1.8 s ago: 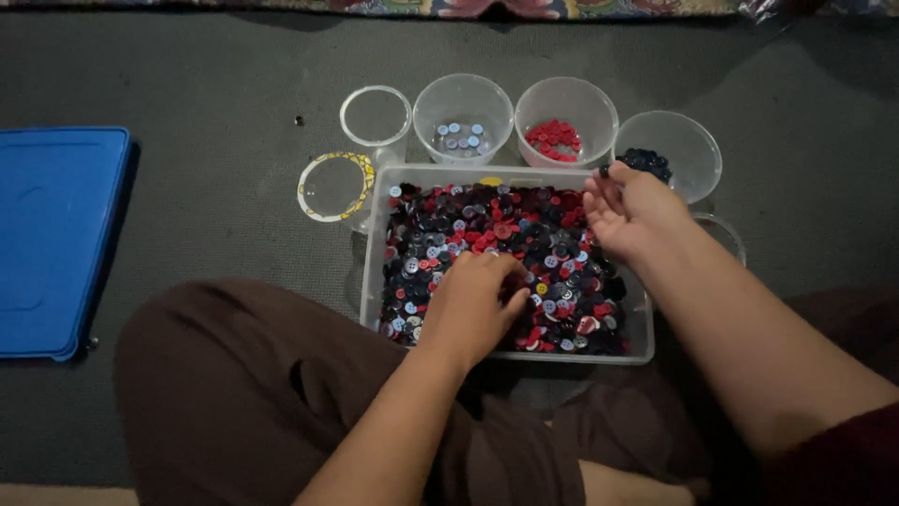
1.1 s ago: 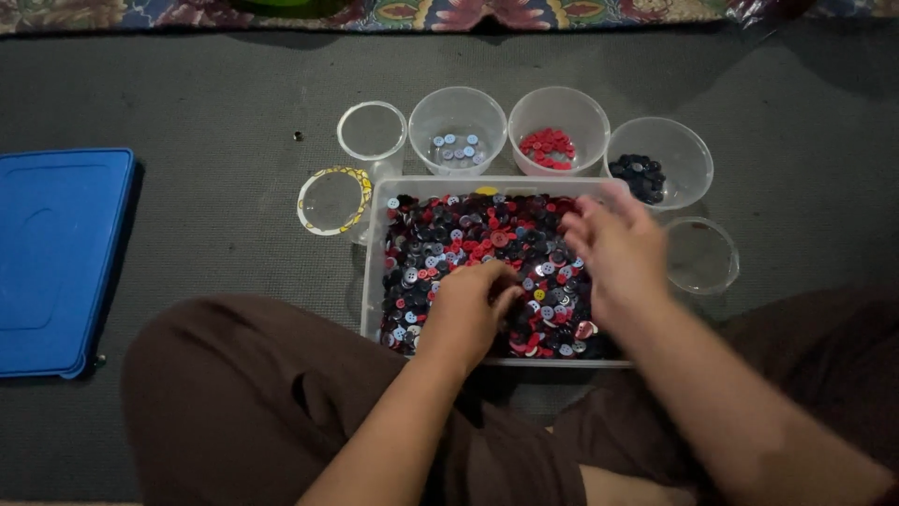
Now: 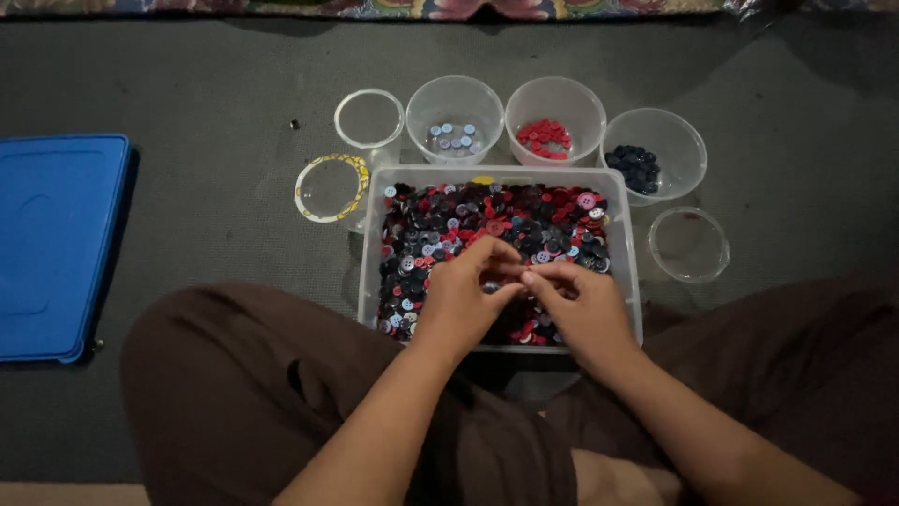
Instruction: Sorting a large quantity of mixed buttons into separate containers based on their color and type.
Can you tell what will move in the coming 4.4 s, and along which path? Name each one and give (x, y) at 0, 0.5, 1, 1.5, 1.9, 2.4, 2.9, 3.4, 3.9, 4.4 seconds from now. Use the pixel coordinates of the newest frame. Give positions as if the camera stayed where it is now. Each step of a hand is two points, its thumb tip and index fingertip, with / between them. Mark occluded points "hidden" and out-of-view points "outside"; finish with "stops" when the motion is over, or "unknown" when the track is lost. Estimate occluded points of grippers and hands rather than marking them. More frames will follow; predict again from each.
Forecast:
dark red button: (527, 268) (586, 237) (684, 224) hidden hidden hidden hidden hidden hidden hidden
small red button: hidden hidden hidden hidden (536, 265) (547, 247) (542, 247) (544, 246) (518, 244) (546, 151)
left hand: (520, 291)/(518, 264) (495, 279)/(489, 264) (512, 272)/(506, 266) (514, 276)/(505, 271) (532, 280)/(531, 265) (522, 254)/(514, 242) (503, 249)/(510, 237) (505, 241)/(509, 232) (508, 252)/(516, 238) (465, 250)/(452, 220)
right hand: (529, 283)/(526, 276) (590, 239)/(578, 253) (686, 232)/(667, 227) (633, 241)/(611, 231) (542, 274)/(542, 260) (557, 254)/(555, 248) (553, 255)/(550, 247) (547, 253)/(548, 246) (520, 249)/(520, 244) (560, 151)/(562, 151)

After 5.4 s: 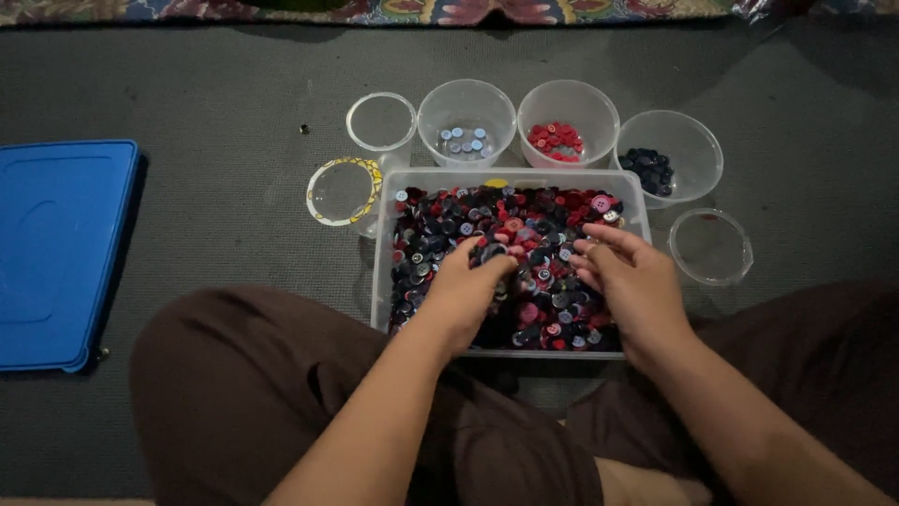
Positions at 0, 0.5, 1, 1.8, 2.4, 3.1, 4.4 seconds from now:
handful of mixed buttons: (490, 253) (501, 262) (510, 269) hidden hidden hidden hidden
left hand: (523, 259)/(514, 243) (477, 227)/(507, 221) (505, 240)/(528, 229) (538, 258)/(536, 246) (546, 260)/(537, 253) (531, 249)/(522, 236) (348, 212)/(342, 219)
right hand: (593, 253)/(589, 227) (554, 259)/(551, 240) (536, 268)/(535, 252) (549, 256)/(551, 242) (553, 248)/(556, 235) (605, 216)/(597, 217) (532, 245)/(540, 230)

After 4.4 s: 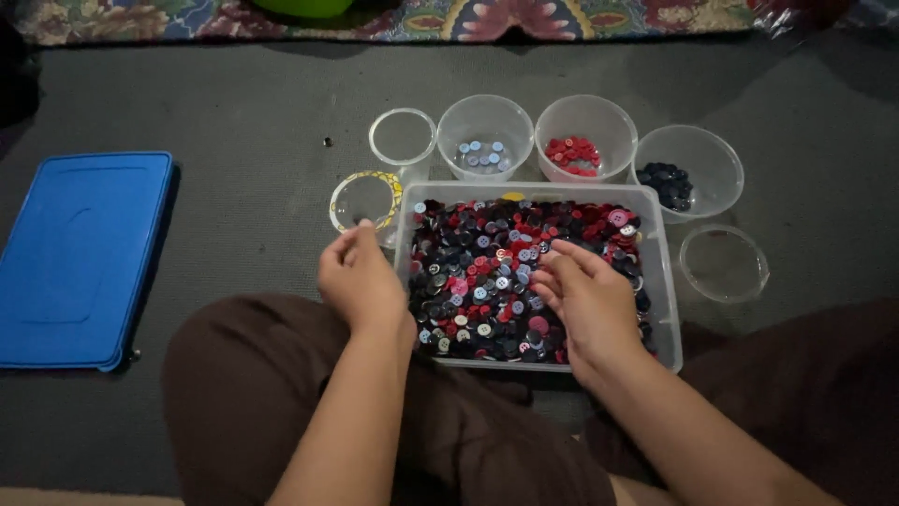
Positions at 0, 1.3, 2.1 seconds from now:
left hand: (370, 223)/(364, 230) (522, 271)/(528, 258) (563, 288)/(551, 270)
right hand: (551, 259)/(559, 243) (577, 281)/(574, 275) (579, 278)/(560, 278)

